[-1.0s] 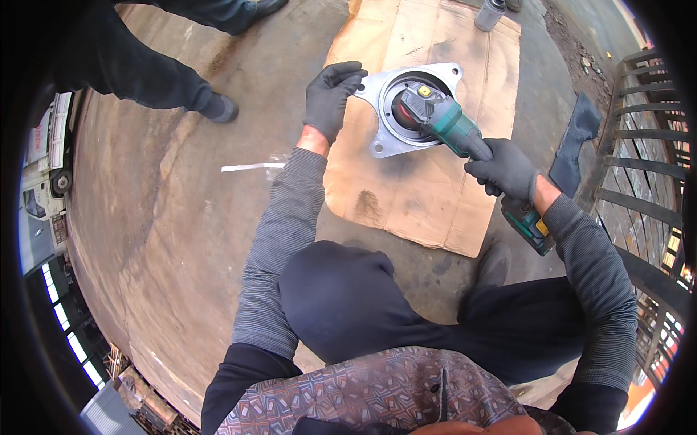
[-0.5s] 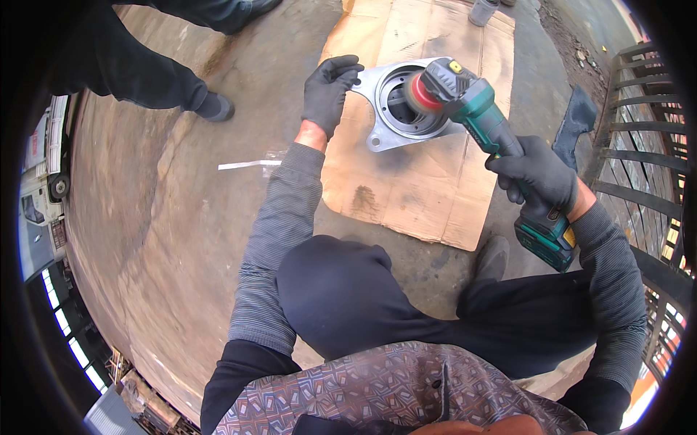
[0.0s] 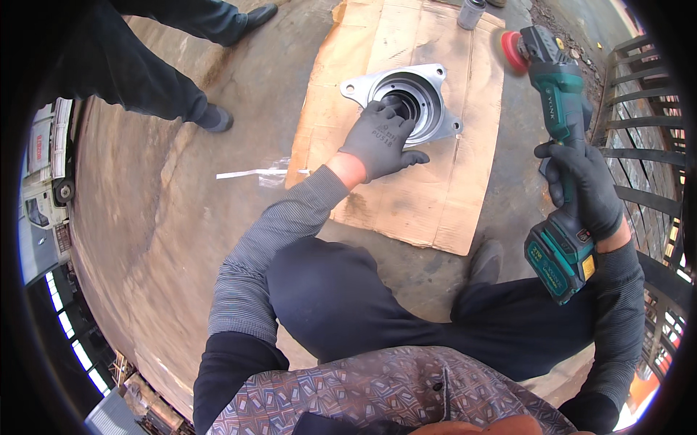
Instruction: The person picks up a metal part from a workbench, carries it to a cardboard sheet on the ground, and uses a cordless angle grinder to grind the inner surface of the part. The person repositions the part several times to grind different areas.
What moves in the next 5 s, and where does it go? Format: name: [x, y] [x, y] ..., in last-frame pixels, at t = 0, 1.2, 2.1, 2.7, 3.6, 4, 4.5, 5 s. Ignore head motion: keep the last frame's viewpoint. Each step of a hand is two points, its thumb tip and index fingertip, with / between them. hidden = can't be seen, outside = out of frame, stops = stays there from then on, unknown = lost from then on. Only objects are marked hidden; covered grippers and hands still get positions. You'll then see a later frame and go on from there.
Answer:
flanged metal housing: [405, 103] [375, 164] [377, 155] [377, 153] [378, 152] [377, 149] stops
green cordless angle grinder: [564, 128] [471, 192] [412, 217] [404, 213] [407, 210] [401, 207] [401, 215] [398, 210]
left hand: [416, 148]/[409, 125] [357, 176]/[359, 162] [337, 174]/[355, 160] [336, 174]/[351, 157] [335, 174]/[350, 157] [334, 175]/[352, 162] stops
right hand: [555, 151]/[542, 154] [462, 229]/[465, 221] [395, 234]/[403, 233] [387, 228]/[393, 226] [389, 224]/[396, 224] [388, 222]/[396, 221] [384, 227]/[392, 226] [381, 222]/[387, 222]

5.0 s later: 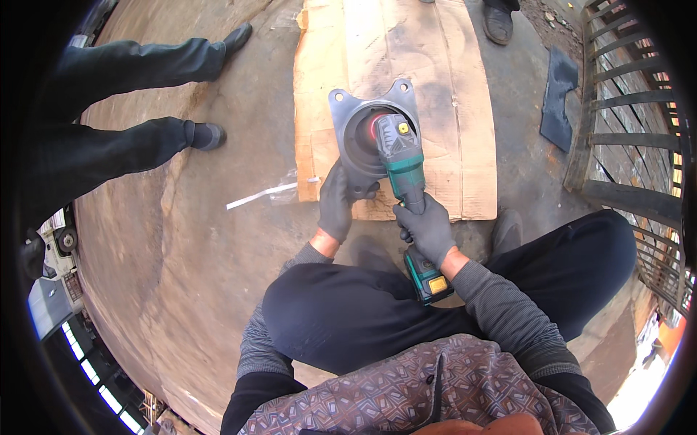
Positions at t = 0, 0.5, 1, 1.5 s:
flanged metal housing: [375, 136] [375, 131] [375, 120] [370, 92]
green cordless angle grinder: [412, 194] [411, 209] [543, 149] [620, 109]
left hand: [339, 169]/[357, 157] [336, 164]/[355, 152] [336, 146]/[356, 139] [386, 140]/[374, 95]
right hand: [397, 208]/[402, 207] [400, 224]/[409, 216] [519, 161]/[507, 157] [609, 122]/[587, 113]

